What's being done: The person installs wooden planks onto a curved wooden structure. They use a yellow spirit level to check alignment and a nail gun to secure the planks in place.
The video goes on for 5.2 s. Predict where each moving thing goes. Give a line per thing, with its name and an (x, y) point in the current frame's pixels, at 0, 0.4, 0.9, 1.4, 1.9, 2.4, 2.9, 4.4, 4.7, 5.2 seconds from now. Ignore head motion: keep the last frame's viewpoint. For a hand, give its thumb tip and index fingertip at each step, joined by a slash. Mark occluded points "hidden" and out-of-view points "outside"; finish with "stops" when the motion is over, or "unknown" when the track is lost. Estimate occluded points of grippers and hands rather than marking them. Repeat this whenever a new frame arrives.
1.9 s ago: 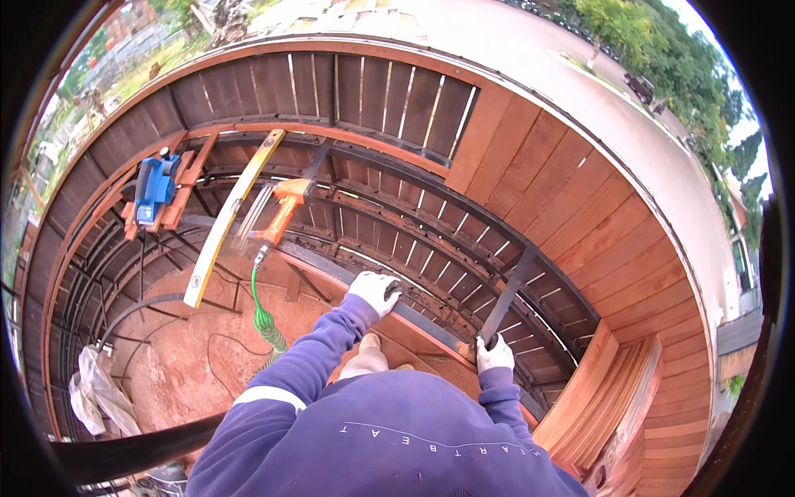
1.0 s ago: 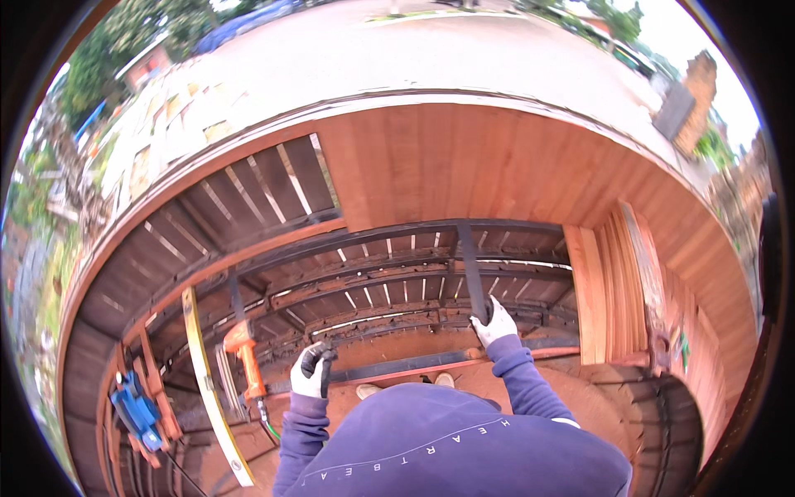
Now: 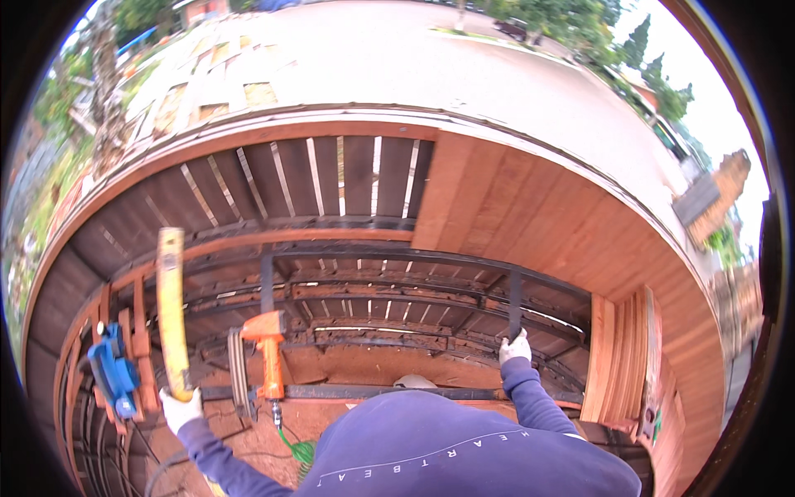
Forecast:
yellow spirit level: (178, 367) (202, 336) (292, 238) (348, 176) (326, 147) (363, 124) (365, 118) (398, 123) (402, 125) (412, 128)
left hand: (194, 391)/(163, 385) (170, 284)/(135, 279) (250, 184)/(237, 168) (389, 220)/(357, 198) (359, 175)/(333, 164) (380, 155)/(356, 140) (380, 182)/(360, 164) (416, 183)/(406, 169) (417, 186)/(408, 173) (417, 192)/(408, 172)
right hand: (505, 338)/(519, 330) (490, 336)/(506, 329) (482, 334)/(496, 326) (506, 332)/(523, 321) (501, 335)/(516, 325) (490, 333)/(508, 325) (491, 336)/(509, 327) (497, 339)/(512, 332) (496, 339)/(514, 330) (507, 299)/(532, 277)

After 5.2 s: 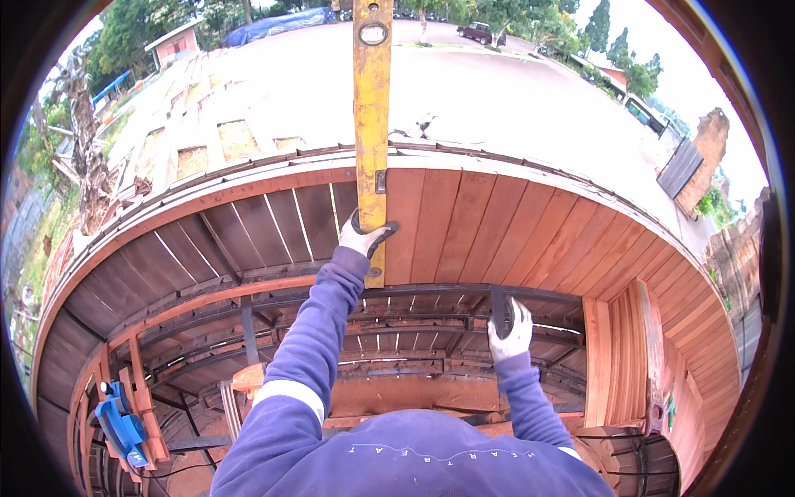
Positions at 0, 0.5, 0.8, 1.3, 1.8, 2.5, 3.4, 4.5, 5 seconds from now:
left hand: (387, 227)/(376, 208) (386, 240)/(379, 224) (391, 245)/(381, 234) (387, 252)/(380, 241) (381, 261)/(376, 250) stops
right hand: (492, 324)/(515, 299) (427, 193)/(430, 151) (426, 196)/(426, 155) (426, 200)/(425, 157) (423, 200)/(422, 157) stops

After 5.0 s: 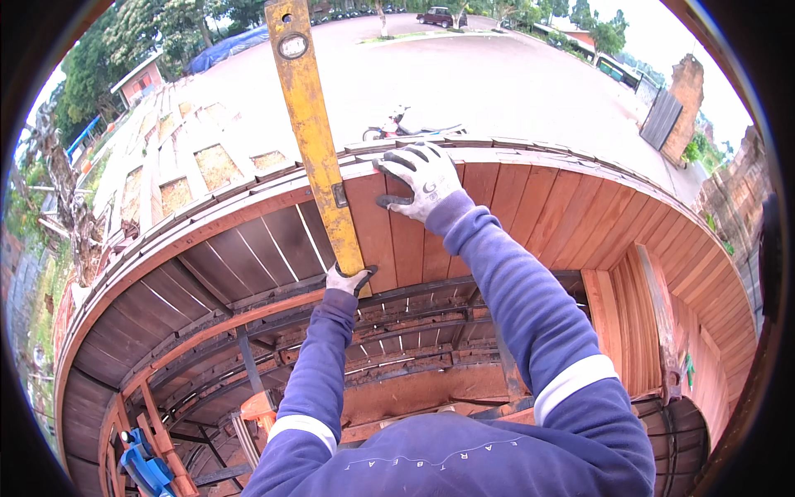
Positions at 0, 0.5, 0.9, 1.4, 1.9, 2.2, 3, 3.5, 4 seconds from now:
yellow spirit level: (325, 178) (325, 179) (336, 174) (341, 172) (341, 174) (339, 175) (338, 177) (339, 172) (354, 174)
short reddish wooden plank: (374, 234) (372, 235) (375, 237) (374, 238) (376, 237) (373, 236) (374, 237) (374, 238) (383, 254)
right hand: (386, 203)/(382, 160) (383, 202)/(381, 160) (386, 203)/(385, 162) (387, 204)/(385, 162) (387, 202)/(386, 161) (387, 200)/(383, 159) (383, 201)/(384, 159) (384, 201)/(385, 161) (408, 234)/(404, 198)

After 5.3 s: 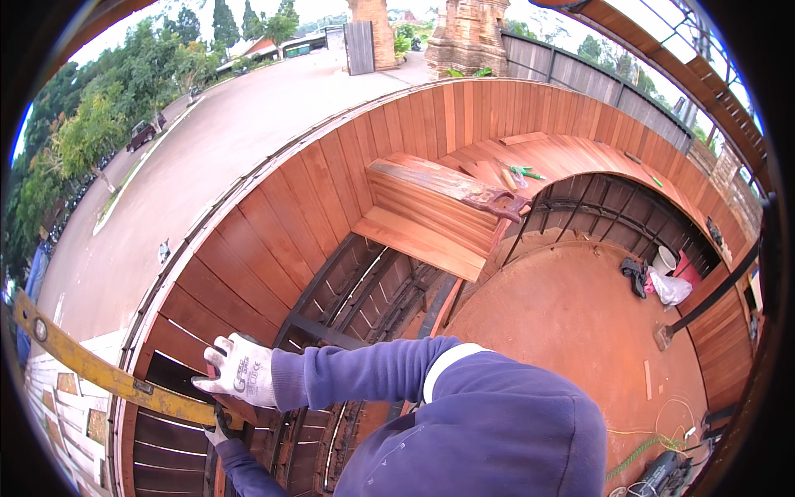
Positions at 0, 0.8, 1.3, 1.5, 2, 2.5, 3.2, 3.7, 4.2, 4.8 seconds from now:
yellow spirit level: (124, 385) (149, 363) (148, 364) (147, 365) (147, 358) (144, 364) stops
short reddish wooden plank: (244, 400) (200, 394) (196, 394) (196, 390) (189, 387) stops
left hand: (217, 410)/(211, 407) (228, 402)/(220, 397) stops
right hand: (228, 384)/(201, 382) (191, 356)/(167, 349) (175, 370)/(157, 359) (171, 368)/(152, 356) (169, 359)/(139, 351) (165, 349)/(142, 339) (164, 350)/(140, 343) (163, 351)/(140, 342) (163, 351)/(140, 343) (165, 344)/(139, 341)

